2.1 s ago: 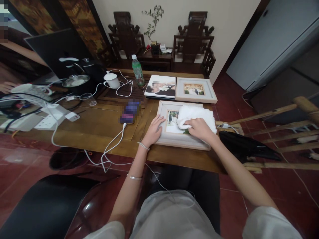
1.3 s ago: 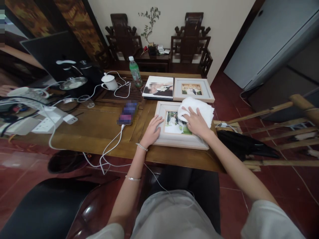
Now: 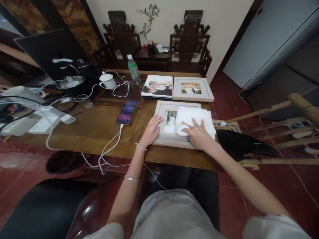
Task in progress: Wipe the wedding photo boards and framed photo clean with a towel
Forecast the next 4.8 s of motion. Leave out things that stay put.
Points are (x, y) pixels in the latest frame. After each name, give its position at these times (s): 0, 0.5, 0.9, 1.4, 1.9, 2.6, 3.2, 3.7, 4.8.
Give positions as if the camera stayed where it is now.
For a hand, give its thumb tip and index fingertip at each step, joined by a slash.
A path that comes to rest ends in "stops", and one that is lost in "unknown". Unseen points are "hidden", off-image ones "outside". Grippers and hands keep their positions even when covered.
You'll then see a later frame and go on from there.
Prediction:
white towel: (195, 121) (209, 102) (203, 131) (198, 110) (197, 139) (197, 116) (186, 118) (177, 128) (215, 135)
left hand: (159, 127)/(165, 120) (159, 127)/(165, 120) (159, 127)/(165, 120) (159, 127)/(165, 119) (159, 127)/(165, 120) (159, 127)/(165, 120) (160, 123)/(163, 117) (157, 121)/(161, 114) (160, 125)/(164, 120)
right hand: (196, 136)/(181, 131) (210, 121)/(194, 115) (203, 148)/(188, 141) (195, 121)/(185, 116) (200, 156)/(182, 154) (194, 129)/(183, 125) (181, 130)/(169, 126) (170, 139)/(164, 141) (206, 148)/(197, 147)

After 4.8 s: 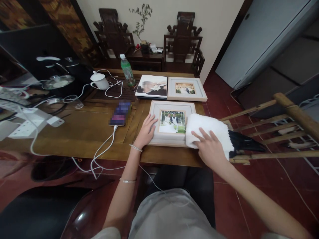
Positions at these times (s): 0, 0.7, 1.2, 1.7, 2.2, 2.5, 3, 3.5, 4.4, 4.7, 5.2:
white towel: (208, 133) (204, 124) (197, 112) (177, 105) (202, 124) (185, 139) (188, 109) (185, 132) (184, 135) (188, 107) (185, 133)
right hand: (201, 147)/(192, 146) (202, 138)/(190, 135) (195, 122)/(184, 116) (172, 111)/(166, 112) (197, 136)/(189, 133) (190, 153)/(172, 152) (185, 119)/(174, 116) (185, 146)/(170, 140) (178, 149)/(168, 144) (179, 114)/(175, 111) (177, 147)/(169, 145)

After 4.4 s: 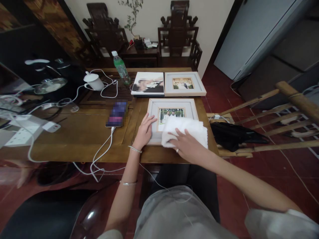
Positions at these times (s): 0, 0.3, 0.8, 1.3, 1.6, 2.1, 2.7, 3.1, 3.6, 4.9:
white towel: (184, 132) (187, 103) (185, 130) (189, 100) (184, 122) (170, 114) (189, 128) (182, 130) (209, 130) (198, 104)
left hand: (152, 124)/(158, 120) (151, 124)/(158, 119) (152, 124)/(158, 119) (151, 124)/(158, 119) (151, 124)/(158, 119) (151, 121)/(153, 112) (155, 123)/(157, 118) stops
right hand: (178, 147)/(168, 143) (178, 111)/(173, 107) (178, 145)/(169, 143) (177, 108)/(175, 103) (176, 133)/(170, 131) (162, 126)/(157, 125) (184, 143)/(177, 145) (170, 144)/(165, 143) (198, 144)/(193, 144) (191, 115)/(185, 111)

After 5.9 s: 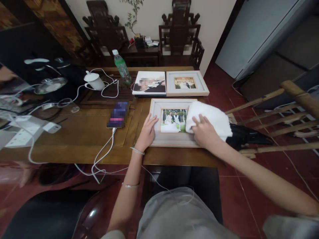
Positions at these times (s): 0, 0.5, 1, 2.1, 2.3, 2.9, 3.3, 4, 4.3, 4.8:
white towel: (208, 121) (190, 110) (191, 128) (176, 134) (173, 115) (185, 131) (197, 117) (204, 133) (197, 107) (204, 134)
left hand: (153, 126)/(160, 119) (154, 125)/(161, 120) (154, 126)/(161, 119) (156, 124)/(160, 117) (154, 122)/(155, 112) (154, 126)/(160, 118) (153, 126)/(163, 118) (153, 125)/(161, 117) stops
right hand: (196, 130)/(194, 129) (187, 122)/(176, 118) (187, 142)/(178, 139) (172, 148)/(163, 148) (166, 127)/(160, 125) (183, 143)/(174, 145) (194, 128)/(183, 127) (206, 149)/(191, 148) (196, 117)/(185, 115) (199, 150)/(187, 147)

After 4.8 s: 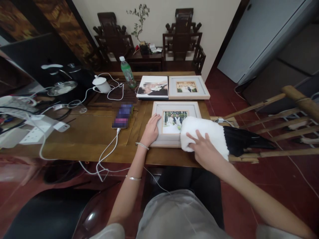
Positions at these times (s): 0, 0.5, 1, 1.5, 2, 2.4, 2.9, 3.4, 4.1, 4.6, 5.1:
white towel: (204, 135) (188, 137) (203, 113) (176, 103) (207, 125) (195, 126) (194, 123) (187, 116) (182, 135) (174, 112) (197, 117)
right hand: (199, 152)/(187, 148) (183, 152)/(176, 153) (201, 124)/(191, 122) (170, 111)/(164, 111) (203, 138)/(195, 135) (192, 138)/(182, 136) (190, 137)/(180, 133) (184, 127)/(175, 127) (180, 149)/(168, 150) (169, 124)/(161, 124) (194, 128)/(183, 127)

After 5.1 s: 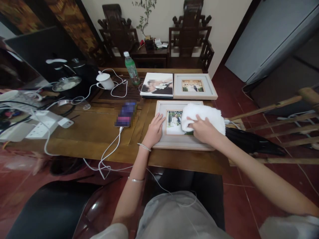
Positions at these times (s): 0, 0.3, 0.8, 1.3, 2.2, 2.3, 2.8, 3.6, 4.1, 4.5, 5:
white towel: (203, 119) (200, 115) (183, 126) (203, 129) (179, 116) (179, 126) (211, 114) (198, 118) (180, 128) (209, 130) (208, 139)
framed wedding photo with green garden scene: (180, 123) (181, 123) (181, 123) (181, 124) (182, 123) (180, 124) (181, 123) (181, 123) (181, 123) (180, 124) (175, 132)
left hand: (161, 125)/(167, 118) (159, 125)/(167, 118) (160, 124)/(166, 116) (160, 125)/(166, 116) (162, 122)/(161, 109) (161, 121)/(160, 109) (163, 125)/(168, 119) (163, 125)/(168, 120) (159, 122)/(159, 111) (160, 123)/(153, 113) (153, 133)/(154, 135)
right hand: (198, 130)/(188, 128) (191, 128)/(184, 125) (179, 140)/(169, 139) (200, 144)/(189, 141) (172, 128)/(164, 126) (176, 139)/(166, 140) (208, 127)/(197, 125) (197, 130)/(183, 127) (176, 142)/(166, 144) (217, 148)/(203, 149) (217, 157)/(208, 162)

